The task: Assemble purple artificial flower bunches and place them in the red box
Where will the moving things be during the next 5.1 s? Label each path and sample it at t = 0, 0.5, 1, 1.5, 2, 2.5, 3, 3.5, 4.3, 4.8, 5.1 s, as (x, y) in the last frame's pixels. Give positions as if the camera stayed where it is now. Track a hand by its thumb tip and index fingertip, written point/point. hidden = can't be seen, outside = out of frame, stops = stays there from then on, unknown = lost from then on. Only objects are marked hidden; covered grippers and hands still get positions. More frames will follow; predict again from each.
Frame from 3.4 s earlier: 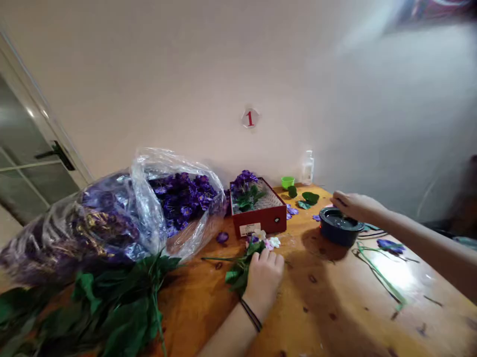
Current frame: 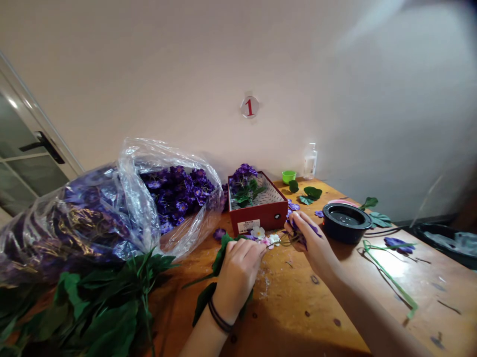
green leafy artificial stem: (218, 270) (217, 270) (217, 270) (216, 271) (219, 270) (219, 269) (247, 274) stops
left hand: (264, 251)/(268, 250) (263, 251)/(268, 248) (262, 252)/(268, 249) (263, 253)/(264, 254) (264, 254)/(264, 256) (264, 253)/(264, 256) (236, 233)/(237, 254) (231, 235)/(232, 258) (240, 247)/(230, 265) (237, 240)/(235, 264) (233, 237)/(233, 261)
right hand: (291, 214)/(293, 223) (292, 214)/(294, 223) (293, 216)/(292, 225) (300, 214)/(301, 226) (293, 218)/(294, 231) (293, 221)/(294, 232) (288, 221)/(289, 229) stops

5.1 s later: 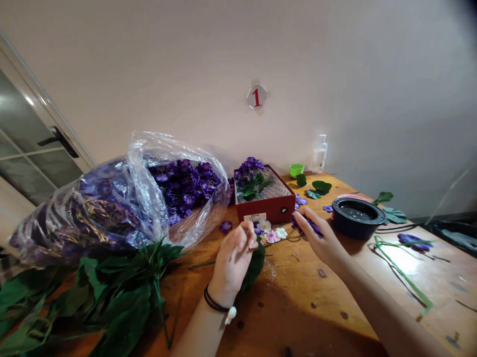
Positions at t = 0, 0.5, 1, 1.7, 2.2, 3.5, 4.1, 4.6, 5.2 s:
left hand: (241, 229)/(240, 253) (240, 228)/(240, 249) (237, 226)/(240, 247) (229, 235)/(242, 249) (231, 231)/(242, 250) (244, 232)/(246, 254) (252, 243)/(243, 247) (247, 235)/(243, 258) (247, 235)/(247, 258)

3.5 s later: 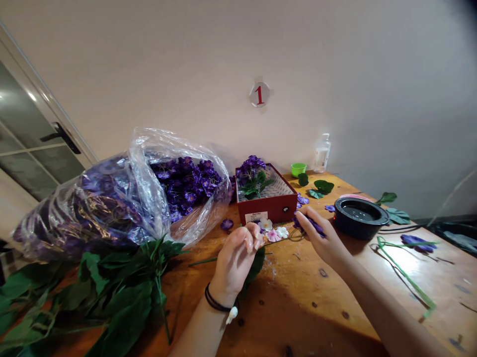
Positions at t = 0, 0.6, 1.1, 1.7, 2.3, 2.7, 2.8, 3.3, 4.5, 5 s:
green leafy artificial stem: (256, 265) (256, 265) (256, 265) (256, 265) (256, 265) (239, 266) (238, 265) (228, 249) (226, 249) (224, 249)
purple artificial flower sprig: (306, 223) (306, 223) (306, 223) (306, 223) (309, 222) (312, 221) (311, 221) (318, 220) (309, 224) (306, 226)
left hand: (247, 230)/(249, 253) (255, 241)/(246, 245) (249, 233)/(245, 256) (250, 233)/(250, 256) (276, 254)/(273, 251) (279, 263)/(281, 246) (272, 260)/(274, 250) (265, 243)/(269, 241) (266, 242)/(267, 240) (262, 239)/(264, 239)
right hand: (296, 217)/(296, 224) (297, 217)/(297, 224) (296, 217)/(297, 224) (297, 217)/(295, 223) (298, 216)/(300, 223) (301, 213)/(302, 222) (302, 213)/(302, 221) (307, 209)/(306, 219) (297, 217)/(297, 224) (290, 231)/(293, 220)

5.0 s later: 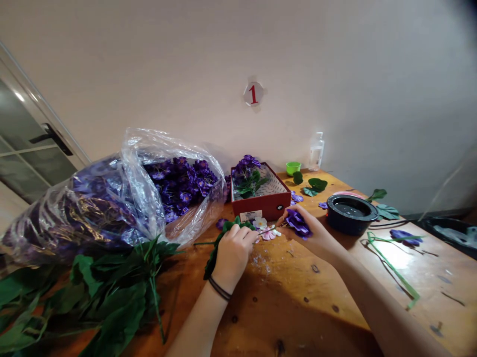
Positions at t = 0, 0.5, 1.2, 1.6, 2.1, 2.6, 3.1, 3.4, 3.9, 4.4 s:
green leafy artificial stem: (216, 248) (214, 249) (214, 252) (215, 253) (218, 256) (219, 257) (214, 255) (217, 250) (225, 252) (225, 252)
purple artificial flower sprig: (297, 223) (293, 223) (288, 226) (287, 227) (286, 226) (286, 227) (289, 223) (289, 219) (293, 238) (293, 238)
left hand: (255, 237)/(257, 237) (254, 239)/(255, 240) (250, 241)/(254, 243) (250, 241)/(254, 243) (251, 243)/(256, 244) (250, 247)/(256, 245) (250, 242)/(254, 243) (257, 238)/(257, 226) (266, 250)/(276, 235) (267, 248)/(277, 233)
right hand: (280, 229)/(284, 218) (277, 229)/(283, 220) (273, 229)/(280, 220) (274, 232)/(279, 220) (272, 230)/(280, 224) (273, 231)/(280, 225) (274, 227)/(282, 222) (279, 220)/(284, 210) (276, 241)/(271, 228) (277, 233)/(275, 236)

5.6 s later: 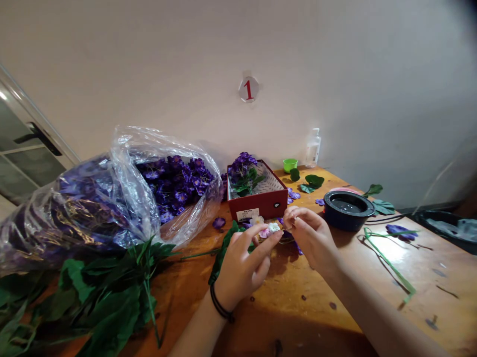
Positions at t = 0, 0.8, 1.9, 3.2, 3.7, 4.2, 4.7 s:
purple artificial flower sprig: hidden hidden hidden hidden hidden (277, 197) (270, 210)
left hand: (262, 253)/(279, 233) (262, 250)/(277, 232) (267, 252)/(282, 228) (194, 205)/(192, 205) (185, 189)/(184, 187) (271, 220)/(272, 202) (262, 223)/(260, 237)
right hand: (295, 218)/(291, 223) (305, 208)/(287, 216) (278, 218)/(282, 238) (286, 212)/(278, 210) (285, 213)/(278, 211) (279, 217)/(275, 202) (275, 234)/(262, 230)

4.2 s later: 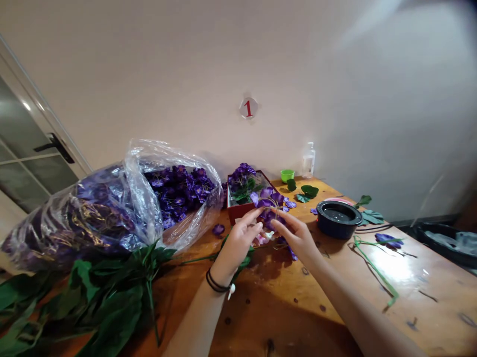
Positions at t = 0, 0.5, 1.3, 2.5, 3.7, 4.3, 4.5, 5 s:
green leafy artificial stem: (222, 255) (222, 255) (222, 255) (217, 254) (211, 260) (206, 262) stops
purple artificial flower sprig: (270, 204) (264, 216) (280, 223) (307, 210) hidden hidden (334, 199) (339, 194)
left hand: (264, 224)/(266, 209) (257, 227)/(255, 239) (268, 233)/(259, 253) (250, 249)/(249, 249) (246, 248)/(244, 251) (235, 249)/(238, 253) (237, 243)/(238, 245) (240, 249)/(246, 250)
right hand: (272, 222)/(269, 208) (268, 237)/(257, 233) (274, 224)/(278, 216) (299, 201)/(300, 203) (326, 196)/(330, 200) (327, 197)/(331, 200) (328, 193)/(333, 197) (335, 187)/(338, 191)

